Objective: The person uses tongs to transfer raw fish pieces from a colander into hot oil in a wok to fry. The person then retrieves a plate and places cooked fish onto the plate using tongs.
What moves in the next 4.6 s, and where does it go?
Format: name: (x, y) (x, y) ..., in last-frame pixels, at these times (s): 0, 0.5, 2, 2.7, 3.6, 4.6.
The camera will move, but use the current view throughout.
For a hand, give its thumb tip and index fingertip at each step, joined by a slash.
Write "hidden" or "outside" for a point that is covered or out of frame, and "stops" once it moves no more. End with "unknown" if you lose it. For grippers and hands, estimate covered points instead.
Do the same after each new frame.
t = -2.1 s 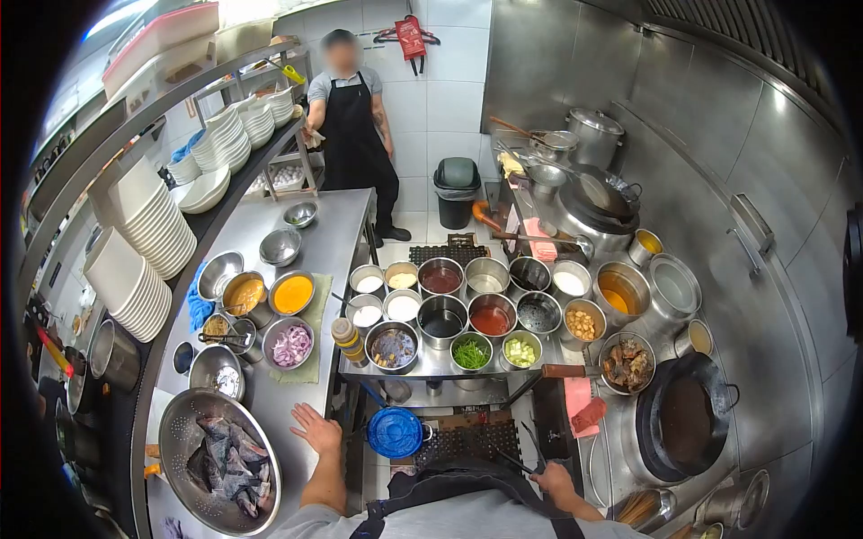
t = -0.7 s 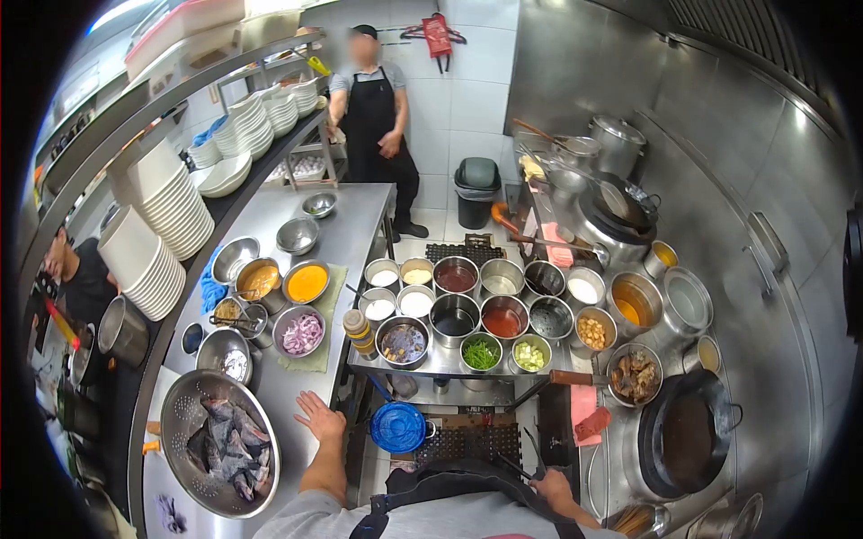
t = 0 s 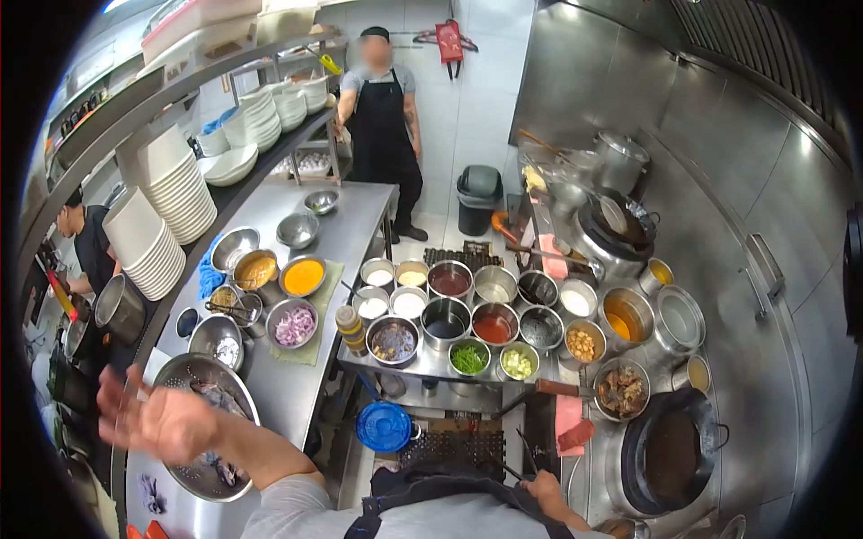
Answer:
metal tongs: (522, 462) (512, 473) (497, 468) stops
left hand: (152, 441)/(104, 404) (415, 464)/(411, 446) (320, 410)/(302, 385) unknown
right hand: (521, 485)/(539, 480) (511, 495)/(528, 495) (498, 484)/(517, 483) stops

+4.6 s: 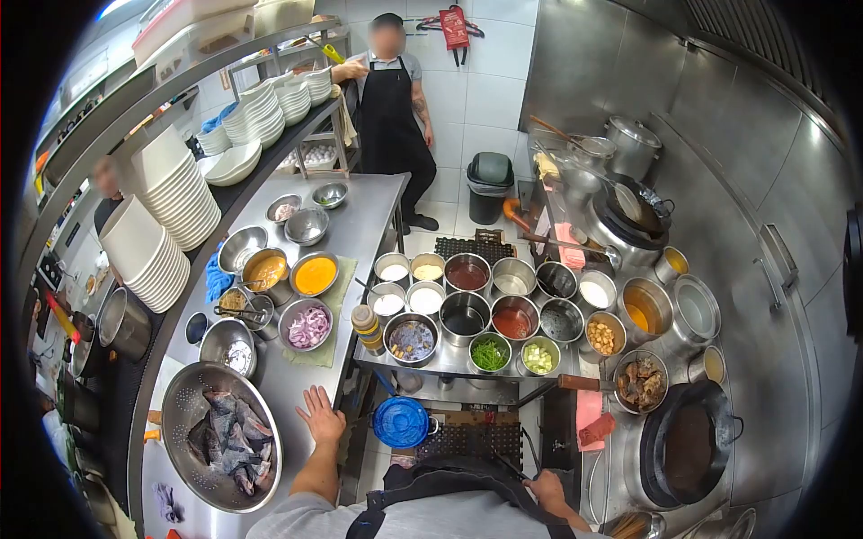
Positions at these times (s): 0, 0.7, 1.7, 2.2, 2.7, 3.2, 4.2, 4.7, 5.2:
metal tongs: (523, 464) (523, 464) (532, 467) (532, 454) (509, 439) (487, 424) (498, 425) stops
right hand: (523, 484)/(541, 480) (523, 484)/(541, 479) (532, 489)/(549, 485) (526, 479)/(544, 474) (533, 475)/(552, 468) (494, 448)/(512, 437) (503, 440)/(517, 430) stops

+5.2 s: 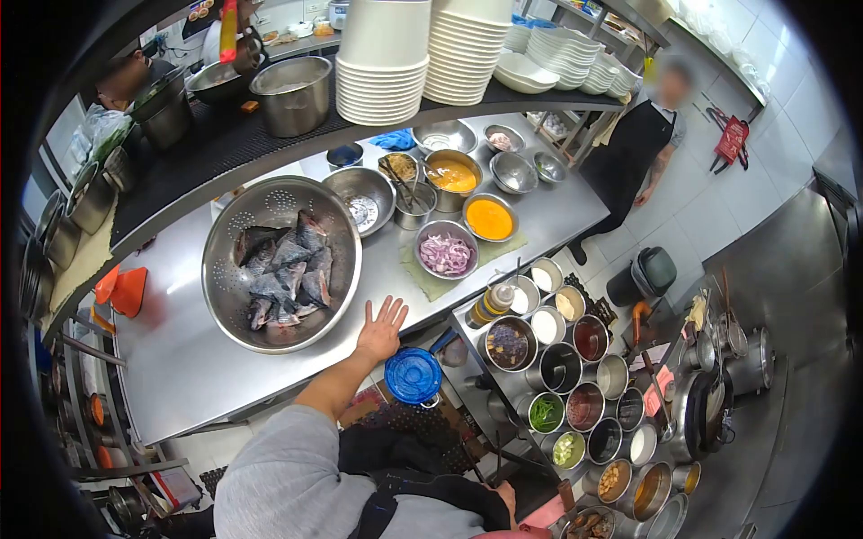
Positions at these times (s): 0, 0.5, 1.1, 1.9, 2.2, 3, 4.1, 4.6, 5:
metal tongs: (492, 465) (480, 446) (489, 459) (488, 457) (490, 459) (490, 461) (497, 473) (484, 504) (487, 497)
right hand: (481, 486)/(499, 486) (471, 465)/(489, 467) (475, 482)/(492, 484) (474, 479)/(492, 482) (474, 481)/(491, 486) (474, 483)/(490, 488) (478, 488)/(489, 492) (463, 514)/(473, 521) (471, 505)/(483, 509)

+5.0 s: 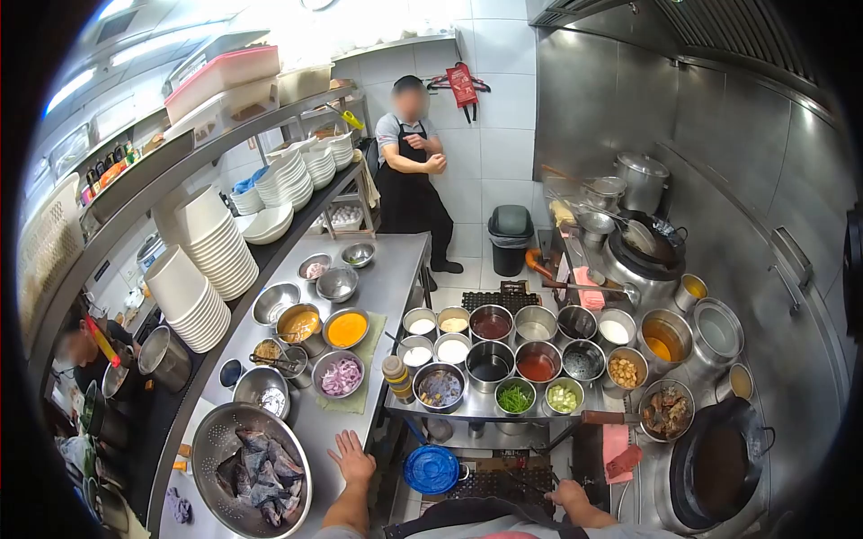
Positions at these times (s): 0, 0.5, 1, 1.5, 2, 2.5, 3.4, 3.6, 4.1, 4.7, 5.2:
metal tongs: (550, 481) (556, 483) (551, 487) (552, 490) (550, 491) (551, 489) (552, 489) (553, 491) (562, 486) (566, 501) (547, 487)
right hand: (545, 498)/(561, 491) (554, 502)/(568, 494) (551, 503)/(566, 496) (553, 507)/(568, 499) (549, 509)/(564, 501) (551, 508)/(567, 498) (551, 508)/(567, 498) (552, 509)/(567, 499) (554, 505)/(566, 503) (564, 524)/(579, 518) (551, 506)/(568, 498)

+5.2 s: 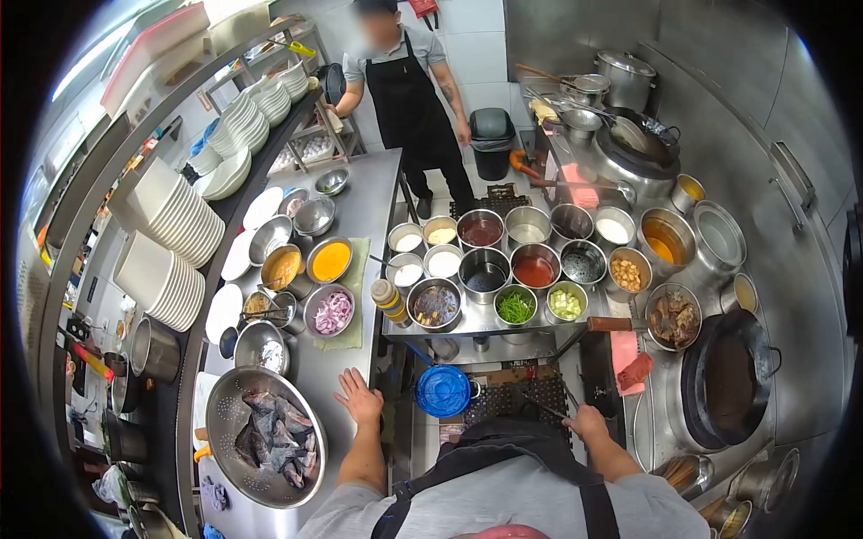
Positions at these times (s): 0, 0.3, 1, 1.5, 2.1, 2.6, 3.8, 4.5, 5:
metal tongs: (560, 403) (562, 406) (562, 409) (570, 410) (635, 359) (692, 267) (679, 263) (670, 269) (668, 266)
right hand: (566, 424)/(582, 414) (570, 430)/(585, 420) (566, 432)/(584, 421) (570, 431)/(584, 424) (627, 400)/(640, 396) (699, 287)/(708, 287) (676, 286)/(685, 295) (667, 289)/(678, 298) (666, 290)/(676, 299)

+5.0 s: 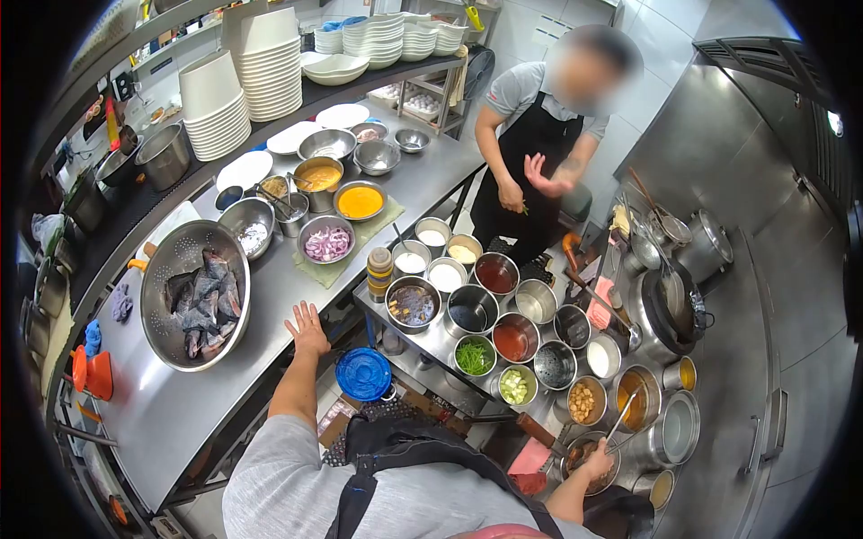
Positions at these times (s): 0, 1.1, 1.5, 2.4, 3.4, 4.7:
metal tongs: (619, 422) (621, 424) (620, 421) (595, 435) (465, 471) (419, 429)
right hand: (602, 439)/(604, 453) (601, 436)/(601, 450) (602, 433)/(601, 448) (571, 449)/(557, 461) (415, 502)/(418, 502) outside

